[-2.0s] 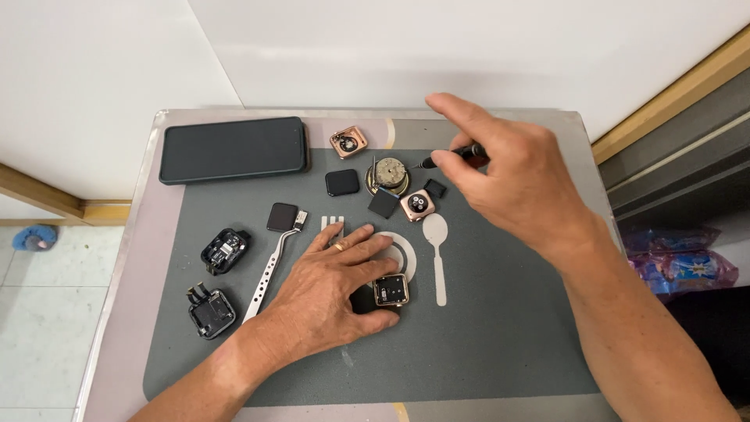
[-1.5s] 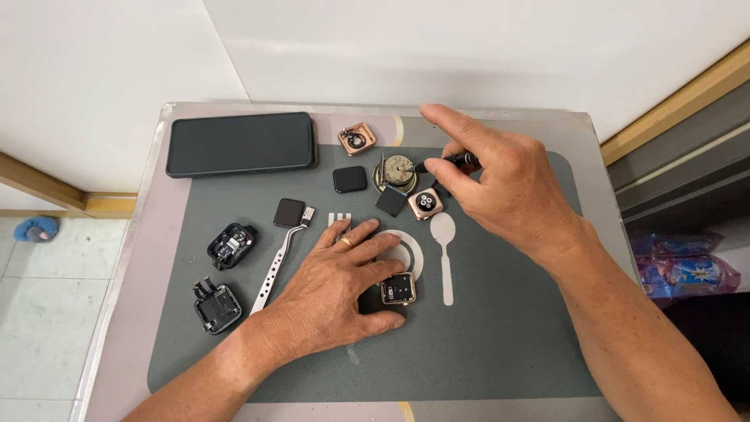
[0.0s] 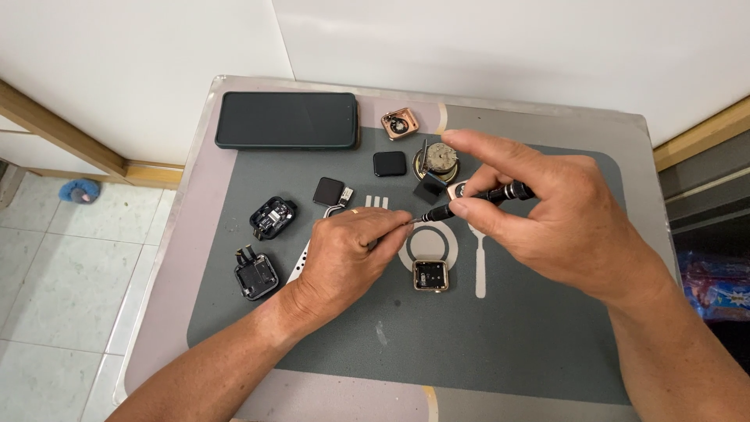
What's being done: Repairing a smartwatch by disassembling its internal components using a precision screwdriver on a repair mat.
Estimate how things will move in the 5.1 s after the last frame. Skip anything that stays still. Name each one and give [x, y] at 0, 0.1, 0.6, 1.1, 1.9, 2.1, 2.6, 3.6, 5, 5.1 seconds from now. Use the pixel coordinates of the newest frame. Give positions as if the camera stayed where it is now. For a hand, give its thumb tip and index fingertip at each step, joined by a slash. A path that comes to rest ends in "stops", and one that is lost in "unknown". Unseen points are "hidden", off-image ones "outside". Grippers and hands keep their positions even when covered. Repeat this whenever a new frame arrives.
black precision screwdriver: [475, 202] [474, 202] [463, 219] [468, 208] [468, 206] [468, 206] [473, 206] [467, 210] [458, 216] [459, 216]
right hand: [461, 202]/[449, 135] [461, 204]/[447, 136] [450, 231]/[428, 172] [438, 209]/[447, 161] [444, 214]/[448, 149] [444, 214]/[448, 149] [452, 213]/[454, 146] [445, 218]/[446, 156] [442, 219]/[436, 165] [442, 221]/[434, 164]

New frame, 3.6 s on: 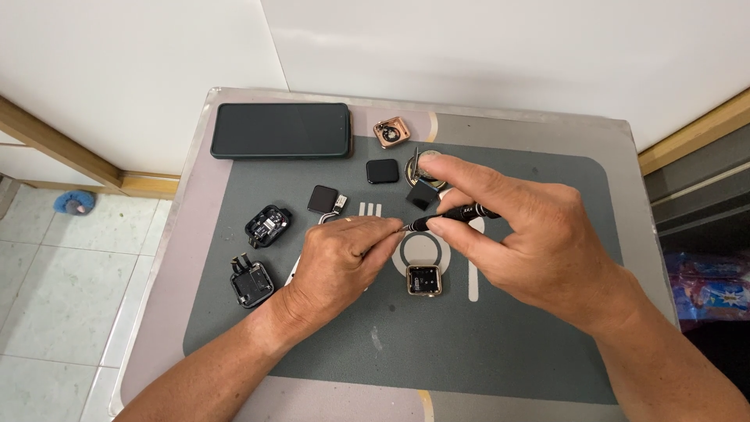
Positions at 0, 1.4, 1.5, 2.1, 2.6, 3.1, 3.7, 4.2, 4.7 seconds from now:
black precision screwdriver: [455, 215] [446, 220] [447, 221] [457, 211] [462, 211] [461, 212] [463, 216] [475, 209] [471, 212]
right hand: [434, 223]/[433, 163] [431, 224]/[424, 172] [431, 225]/[421, 171] [437, 220]/[435, 158] [442, 218]/[441, 156] [441, 221]/[441, 158] [434, 216]/[443, 166] [452, 213]/[459, 146] [448, 218]/[453, 153]

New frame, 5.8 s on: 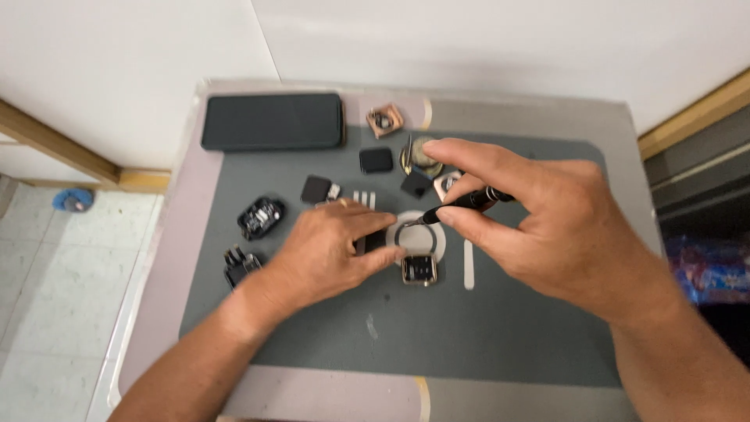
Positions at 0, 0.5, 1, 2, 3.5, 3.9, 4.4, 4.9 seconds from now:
black precision screwdriver: [465, 203] [465, 201] [463, 200] [446, 222] [442, 241] [441, 243] [431, 248] [425, 244]
left hand: [402, 252]/[395, 217] [408, 253]/[408, 220] [402, 241]/[405, 231] [400, 277]/[404, 225] [410, 292]/[415, 253] [411, 292]/[415, 255] [411, 290]/[416, 252] [414, 289]/[413, 259]
right hand: [443, 212]/[431, 146] [449, 208]/[426, 148] [450, 205]/[433, 139] [432, 226]/[404, 180] [433, 240]/[400, 224] [429, 245]/[395, 222] [429, 246]/[380, 218] [397, 246]/[382, 204]

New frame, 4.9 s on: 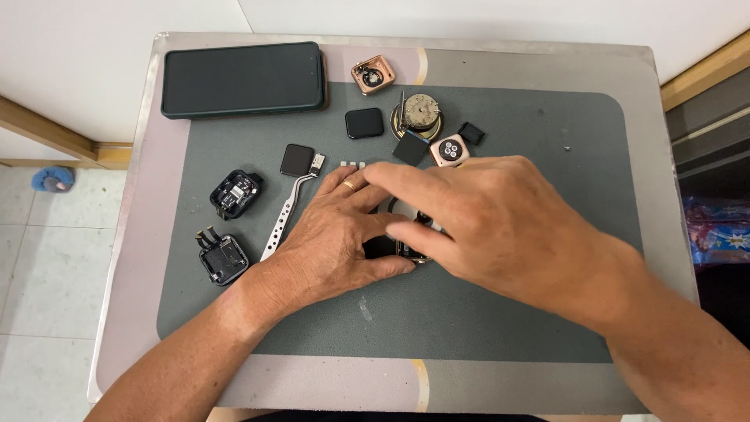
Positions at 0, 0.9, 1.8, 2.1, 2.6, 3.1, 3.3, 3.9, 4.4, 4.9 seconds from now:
black precision screwdriver: [425, 219] [468, 220] [477, 230] [481, 233] hidden hidden hidden hidden hidden hidden
left hand: [414, 267]/[411, 234] [441, 266]/[440, 229] [537, 290]/[552, 252] [439, 273]/[449, 235] [414, 274]/[430, 232] [411, 277]/[423, 234] [413, 277]/[423, 239] stops
right hand: [393, 222]/[374, 175] [451, 227]/[404, 187] [585, 261]/[548, 205] [480, 244]/[426, 196] [420, 224]/[393, 217] [426, 226]/[412, 223] [414, 229]/[454, 235] [440, 235]/[406, 240] [411, 234]/[427, 226] [431, 220]/[410, 220]

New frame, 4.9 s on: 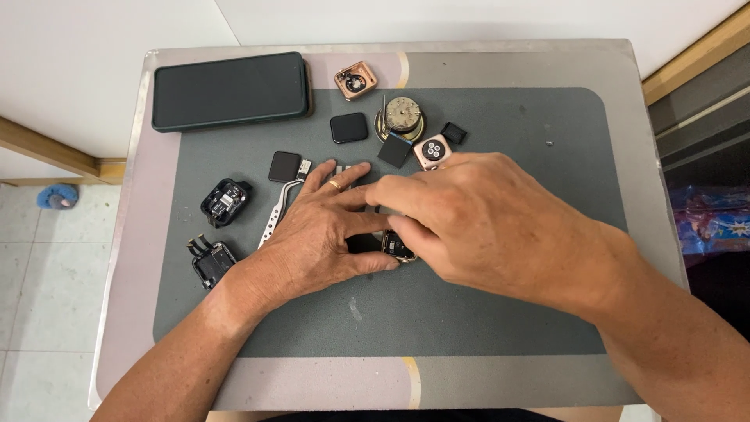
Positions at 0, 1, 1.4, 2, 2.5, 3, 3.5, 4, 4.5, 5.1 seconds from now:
right hand: [401, 206]/[380, 207] [408, 226]/[410, 243] [411, 224]/[401, 214] [383, 200]/[405, 215] [398, 218]/[345, 199] [379, 222]/[364, 226] [389, 220]/[367, 210] [395, 216]/[360, 226] [384, 225]/[413, 218] [398, 222]/[378, 228]

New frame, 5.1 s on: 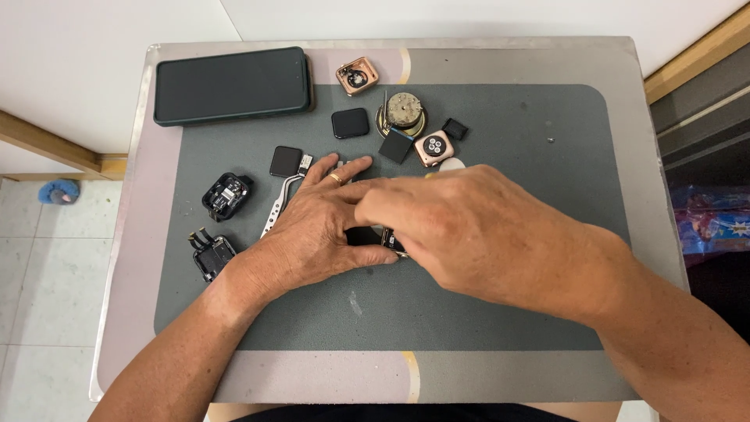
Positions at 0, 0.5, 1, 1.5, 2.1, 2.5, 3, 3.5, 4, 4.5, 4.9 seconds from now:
black precision screwdriver: hidden hidden hidden hidden hidden hidden hidden [392, 228] [402, 213] hidden hidden
left hand: [393, 262]/[400, 226] [392, 261]/[404, 227] [300, 306]/[294, 257] [184, 295]/[215, 269] [328, 273]/[314, 224] [365, 267]/[373, 233] [380, 267]/[391, 229] [383, 268]/[390, 229] [383, 268]/[389, 229] [385, 267]/[397, 226] [383, 266]/[398, 226]
right hand: [398, 216]/[378, 221] [392, 221]/[389, 213] [284, 295]/[239, 287] [206, 316]/[203, 322] [303, 256]/[258, 255] [376, 229]/[325, 226] [356, 223]/[337, 214] [388, 231]/[341, 209] [387, 216]/[386, 218] [391, 235]/[355, 228] [383, 226]/[366, 212]

